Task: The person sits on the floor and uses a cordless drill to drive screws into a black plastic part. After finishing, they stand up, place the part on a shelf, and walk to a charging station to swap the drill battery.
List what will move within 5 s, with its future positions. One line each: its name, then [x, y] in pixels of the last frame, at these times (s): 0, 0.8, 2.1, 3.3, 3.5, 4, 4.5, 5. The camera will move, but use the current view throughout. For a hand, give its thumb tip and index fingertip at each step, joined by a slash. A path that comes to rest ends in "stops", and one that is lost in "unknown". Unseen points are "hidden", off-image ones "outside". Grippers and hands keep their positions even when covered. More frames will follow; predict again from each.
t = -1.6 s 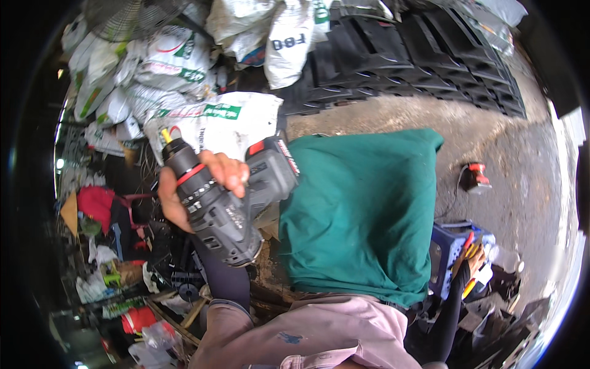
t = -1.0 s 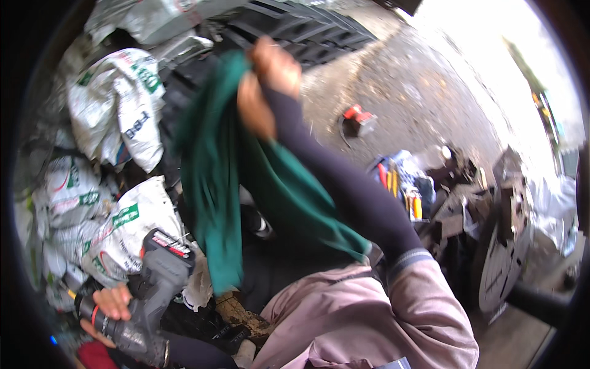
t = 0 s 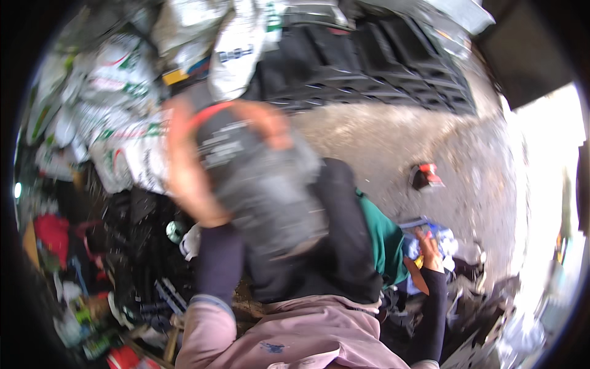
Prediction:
grey cordless drill: [254, 180] [311, 13] [98, 75] [91, 137] [100, 179] outside [291, 279] [300, 294]
drill battery pack: [302, 157] [270, 107] hidden [79, 278] [108, 329] [182, 367] [214, 297] [231, 264]
left hand: [190, 116]/[261, 118] [256, 97]/[259, 89] unknown
right hand: [408, 259]/[421, 230] [302, 18]/[297, 29] [76, 94]/[90, 89] [78, 142]/[88, 137] [87, 186]/[94, 187] [171, 366]/outside [273, 272]/[273, 284] [250, 280]/[247, 278]

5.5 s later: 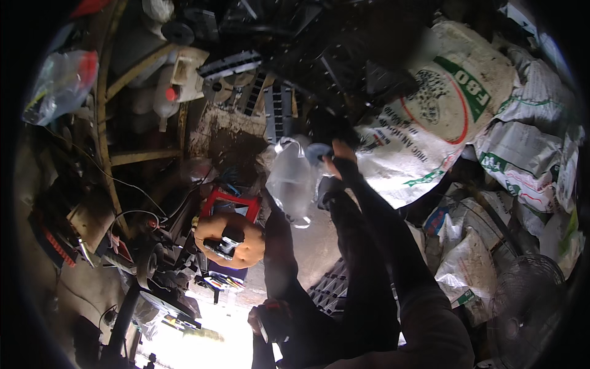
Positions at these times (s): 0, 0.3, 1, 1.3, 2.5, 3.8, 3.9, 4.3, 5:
drill battery pack: [273, 322] [268, 339] [330, 272] [336, 264] [314, 250] [277, 261] [273, 262] [268, 271] [318, 248]
black plastic bracket with disc: [323, 150] [381, 185] outside outside outside stops
black triangular plastic bracket: hidden [385, 84] [385, 84] [385, 84] [417, 14] hidden hidden hidden hidden
black triangular plastic bracket: hidden hidden hidden hidden hidden [355, 103] [354, 106] [352, 107] outside
left hand: [245, 308]/[273, 302] [227, 326]/[267, 309] [315, 236]/[341, 232] [322, 227]/[343, 225] [298, 213]/[325, 222] [243, 223]/[289, 240] [230, 226]/[285, 240] [234, 238]/[281, 253] [294, 214]/[327, 219]
right hand: [324, 158]/[334, 143] [393, 199]/[399, 188] outside outside [435, 13]/[433, 15] [358, 105]/[371, 110] [362, 107]/[376, 112] [359, 111]/[372, 113] outside

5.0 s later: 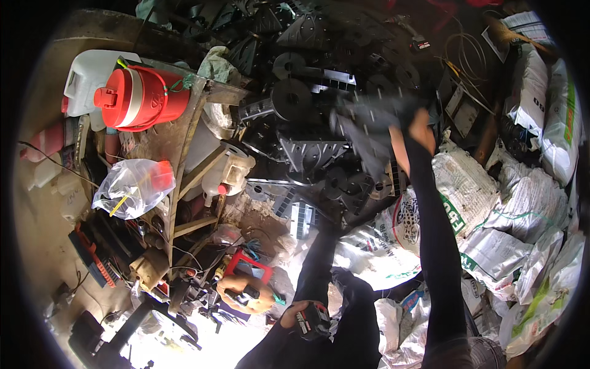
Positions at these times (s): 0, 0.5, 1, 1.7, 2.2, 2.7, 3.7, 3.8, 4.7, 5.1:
drill battery pack: [313, 321] [304, 320] [290, 320] [300, 317] [301, 306] [311, 314] [334, 316] [340, 317] [345, 318] [335, 304]
black triangular plastic bracket: [373, 125] [265, 57] hidden hidden hidden hidden hidden hidden hidden hidden
black ribbed plastic bracket: [395, 175] [394, 173] [394, 171] [418, 177] [407, 160] [413, 152] [273, 61] hidden hidden hidden
black plastic bracket with disc: [386, 179] [386, 179] [386, 179] [386, 179] [386, 179] [386, 179] [386, 179] [386, 179] [419, 166] [270, 44]
left hand: [303, 303]/[321, 306] [290, 302]/[311, 306] [279, 298]/[299, 303] [295, 292]/[310, 300] [292, 286]/[310, 290] [296, 290]/[319, 295] [314, 298]/[341, 299] [320, 296]/[345, 296] [330, 293]/[352, 294] [316, 282]/[337, 284]
right hand: [393, 128]/[416, 114] [305, 42]/[313, 36] [391, 189]/[403, 193] [421, 193]/[421, 197] [423, 209]/[431, 208] [414, 172]/[424, 156] [335, 58]/[339, 65] [404, 100]/[405, 101] [431, 170]/[435, 166] [292, 47]/[295, 36]

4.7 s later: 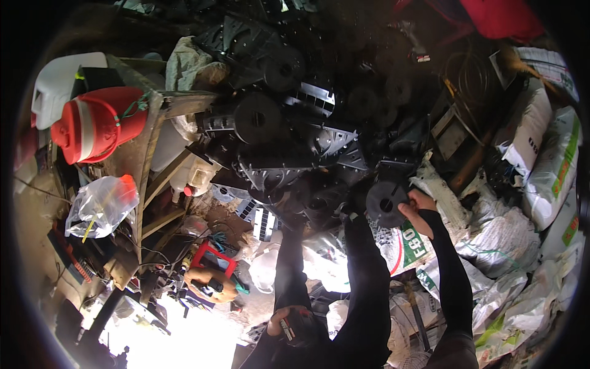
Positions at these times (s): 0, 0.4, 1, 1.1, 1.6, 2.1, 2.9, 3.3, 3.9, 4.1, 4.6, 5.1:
drill battery pack: [297, 328] [289, 315] [366, 241] [384, 216] [410, 237] [398, 222] [433, 236] [434, 237] [426, 232] [416, 236] [303, 278] [362, 260]
black plastic bracket with disc: [387, 200] [242, 50] [310, 45] stops
black plastic panel piece: hidden hidden [401, 143] [395, 144] [392, 142] [389, 143] [458, 157] [449, 133] stops
black plastic bracket with disc: hidden hidden hidden hidden [439, 124] [439, 124] [439, 124] [439, 124] [426, 127] [433, 111] outside hidden
black triangular plastic bracket: hidden hidden [374, 176] [374, 176] [374, 176] [374, 176] [374, 176] [374, 176] [374, 176] [374, 176] [379, 169] [384, 161]
left hand: [285, 305]/[305, 307] [272, 294]/[292, 296] [368, 225]/[374, 222] [388, 202]/[390, 200] [411, 215]/[413, 220] [394, 211]/[386, 205] [434, 246]/[423, 221] [438, 245]/[424, 224] [433, 248]/[416, 231] [424, 250]/[405, 235] [309, 287]/[290, 278] [368, 266]/[346, 257]
right hand: [399, 206]/[404, 202] [264, 57]/[271, 42] [402, 152]/[415, 153] [400, 147]/[408, 151] [406, 140]/[411, 149] [399, 141]/[401, 151] [478, 172]/[475, 167] [449, 151]/[455, 147] [426, 158]/[431, 157] [438, 131]/[444, 135] outside [402, 132]/[418, 138]

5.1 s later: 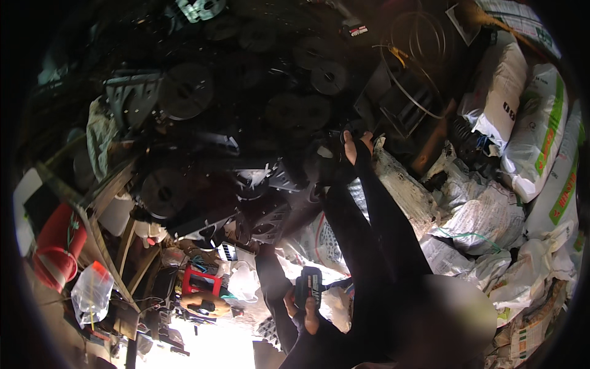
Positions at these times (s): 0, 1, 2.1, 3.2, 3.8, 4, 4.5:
drill battery pack: [309, 288] [276, 311] [348, 310] hidden hidden hidden hidden
black triangular plastic bracket: [332, 157] [183, 52] hidden hidden hidden hidden hidden
left hand: [314, 296]/[293, 286] [280, 320]/[271, 312] [353, 319]/[333, 301] unknown
right hand: [338, 132]/[361, 132] [206, 35]/[220, 49] [393, 267]/[391, 254] unknown

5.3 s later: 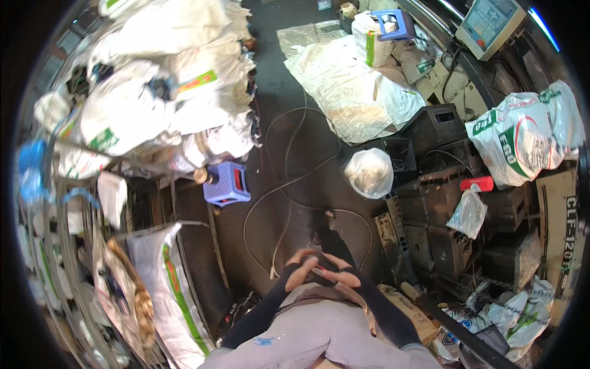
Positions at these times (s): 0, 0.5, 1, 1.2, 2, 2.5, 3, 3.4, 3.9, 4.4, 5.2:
drill battery pack: [319, 268] [300, 59] outside outside outside outside outside outside outside outside outside
left hand: [316, 265]/[313, 252] [294, 54]/[293, 53] outside outside outside outside outside outside outside outside outside
right hand: [321, 276]/[315, 254] [300, 54]/[299, 60] outside outside outside outside outside outside outside outside outside

